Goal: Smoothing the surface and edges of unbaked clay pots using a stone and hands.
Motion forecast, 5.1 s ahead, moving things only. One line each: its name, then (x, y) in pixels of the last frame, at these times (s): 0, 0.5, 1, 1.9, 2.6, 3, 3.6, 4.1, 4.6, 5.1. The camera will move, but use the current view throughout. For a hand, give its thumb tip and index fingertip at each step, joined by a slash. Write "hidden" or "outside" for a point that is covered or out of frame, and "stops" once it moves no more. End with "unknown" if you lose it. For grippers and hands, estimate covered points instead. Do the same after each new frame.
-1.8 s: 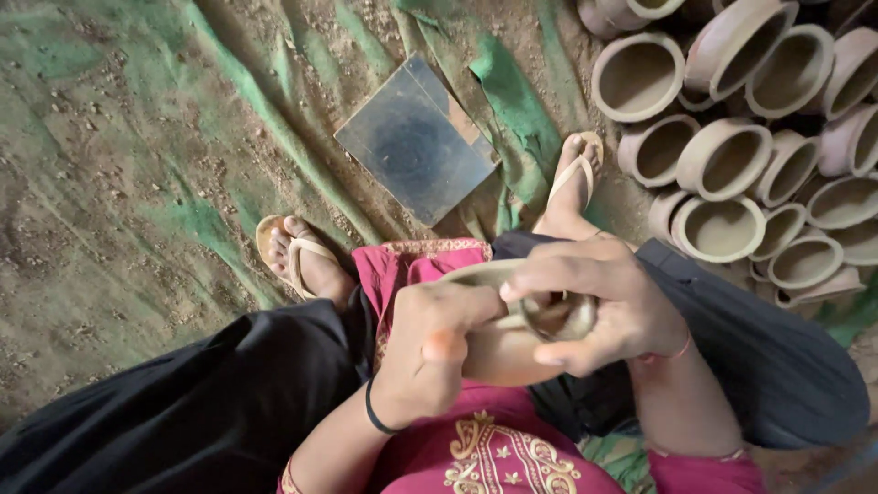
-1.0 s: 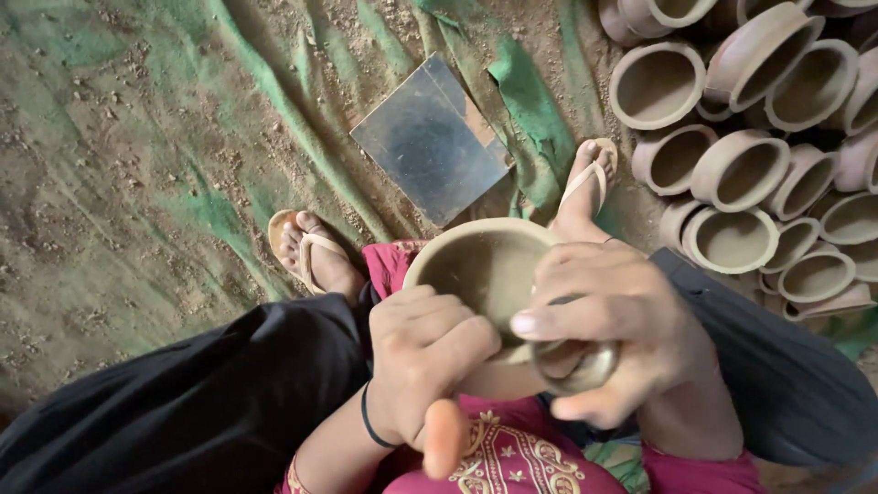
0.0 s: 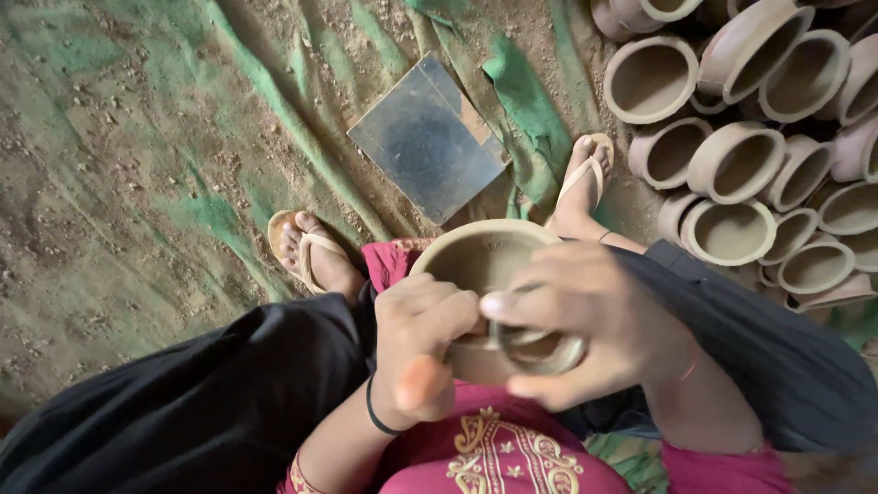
round unbaked clay pot: (494, 295) (516, 288) (483, 298) (401, 150) (434, 155) (431, 156) (437, 162) (443, 165) (444, 170) (440, 179)
metal ring smoothing tool: (540, 340) (571, 217) (514, 301) (531, 200) (552, 190) (537, 170) (480, 140) (472, 132) (464, 123) (491, 181)
left hand: (456, 382)/(474, 324) (381, 227)/(428, 283) (406, 286)/(467, 292) (443, 184)/(423, 179) (408, 197)/(419, 179) (415, 184)/(388, 162) (408, 179)/(400, 130) (412, 177)/(404, 131) (415, 177)/(404, 149) (417, 191)/(398, 189)
right hand: (519, 383)/(499, 301) (613, 218)/(554, 206) (496, 340)/(481, 270) (557, 191)/(516, 183) (581, 182)/(544, 179) (564, 163)/(529, 156) (498, 131)/(480, 118) (436, 108)/(421, 111) (450, 153)/(441, 120) (472, 172)/(487, 156)

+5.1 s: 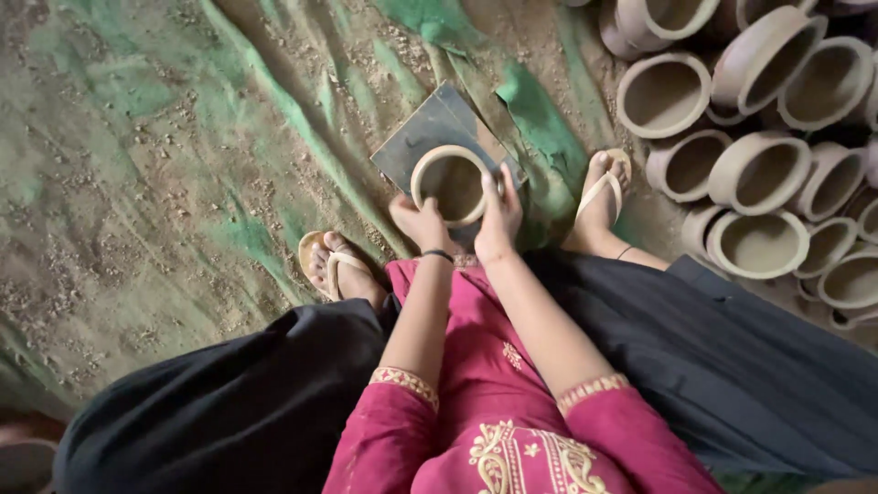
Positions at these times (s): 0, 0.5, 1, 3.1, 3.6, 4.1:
metal ring smoothing tool: (499, 185) (443, 131) (485, 197) hidden (410, 150) (413, 147)
left hand: (430, 198)/(413, 197) (416, 165)/(401, 173) (424, 181)/(423, 193) unknown
right hand: (480, 177)/(495, 162) (431, 158)/(423, 126) (468, 202)/(481, 173) (405, 169)/(412, 129) stops

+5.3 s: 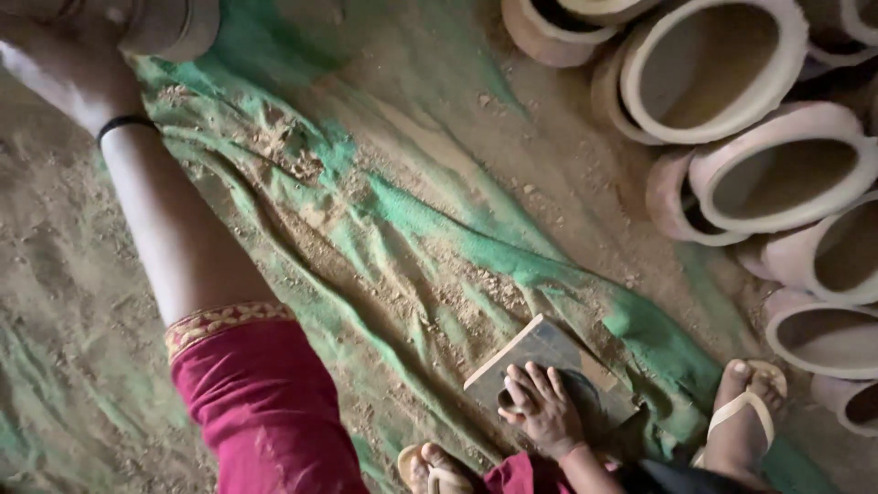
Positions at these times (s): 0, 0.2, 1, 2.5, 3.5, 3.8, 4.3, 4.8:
metal ring smoothing tool: (510, 399) (512, 397) (514, 396) (564, 416) outside outside hidden hidden
pinkish clay pot with flat base: (103, 16) outside (93, 12) (475, 449) outside outside outside outside
left hand: (105, 40)/outside outside outside/(49, 20) (424, 478)/(438, 432) outside outside outside outside
right hand: (503, 410)/(511, 379) (503, 409)/(511, 376) (507, 407)/(514, 376) (551, 424)/(560, 382) unknown

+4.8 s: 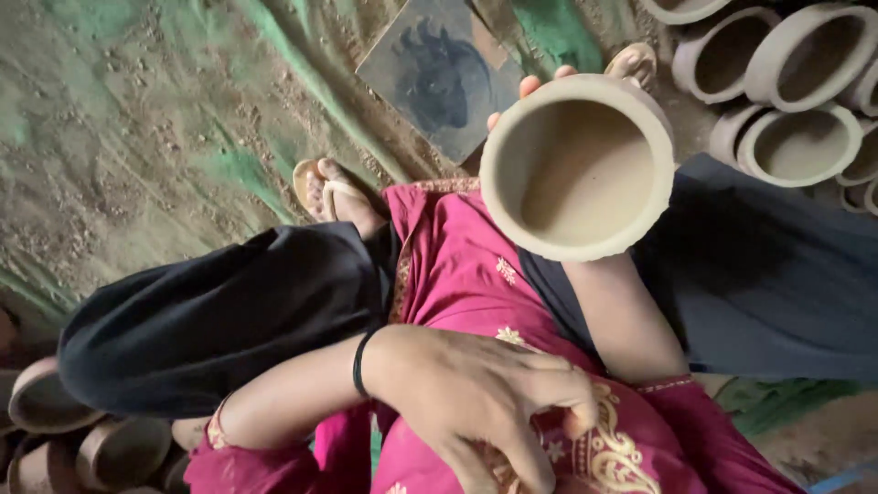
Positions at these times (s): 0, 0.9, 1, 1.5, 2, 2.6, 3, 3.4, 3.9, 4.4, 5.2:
metal ring smoothing tool: hidden hidden hidden hidden (598, 107) (525, 243) (567, 188) (552, 167) (562, 283) (501, 159) (566, 288)
pinkish clay pot with flat base: (578, 167) (541, 162) (544, 162) (558, 166) (552, 187) (485, 187) (497, 212) (480, 201) (487, 261) (505, 250) (483, 265)
left hand: outside/(508, 493) outside/(577, 480) (576, 483)/(585, 452) (604, 454)/(595, 431) (516, 269)/(471, 125) (408, 168)/(467, 150) (501, 278)/(498, 267) (412, 208)/(477, 169) (505, 357)/(533, 250) (502, 335)/(528, 305) (502, 368)/(535, 332)
right hand: (600, 287)/(596, 260) (605, 266)/(592, 240) (607, 265)/(593, 238) (615, 229)/(583, 197) (615, 149)/(563, 116) (500, 248)/(517, 206) (562, 203)/(540, 153) (548, 178)/(532, 125) (557, 304)/(548, 244) (526, 167)/(486, 147) (560, 306)/(551, 249)

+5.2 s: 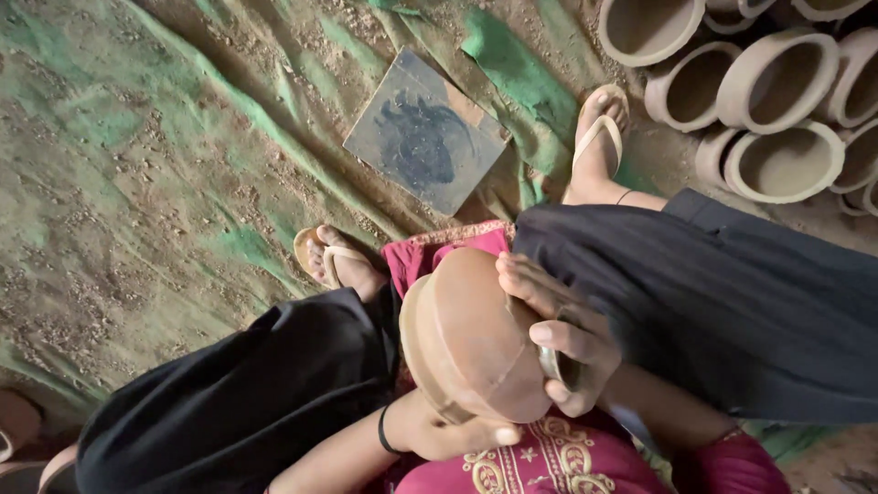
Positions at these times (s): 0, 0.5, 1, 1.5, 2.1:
metal ring smoothing tool: (556, 362) (502, 288) (548, 309) (562, 361) (544, 330)
pinkish clay pot with flat base: (475, 338) (486, 357) (459, 314) (484, 339) (482, 358)
left hand: (506, 441)/(537, 397) (518, 399)/(542, 343) (377, 314)/(433, 272) (456, 401)/(501, 313) (528, 407)/(540, 320)
right hand: (553, 378)/(535, 326) (514, 297)/(469, 253) (539, 313)/(512, 261) (577, 396)/(536, 329) (564, 351)/(500, 306)

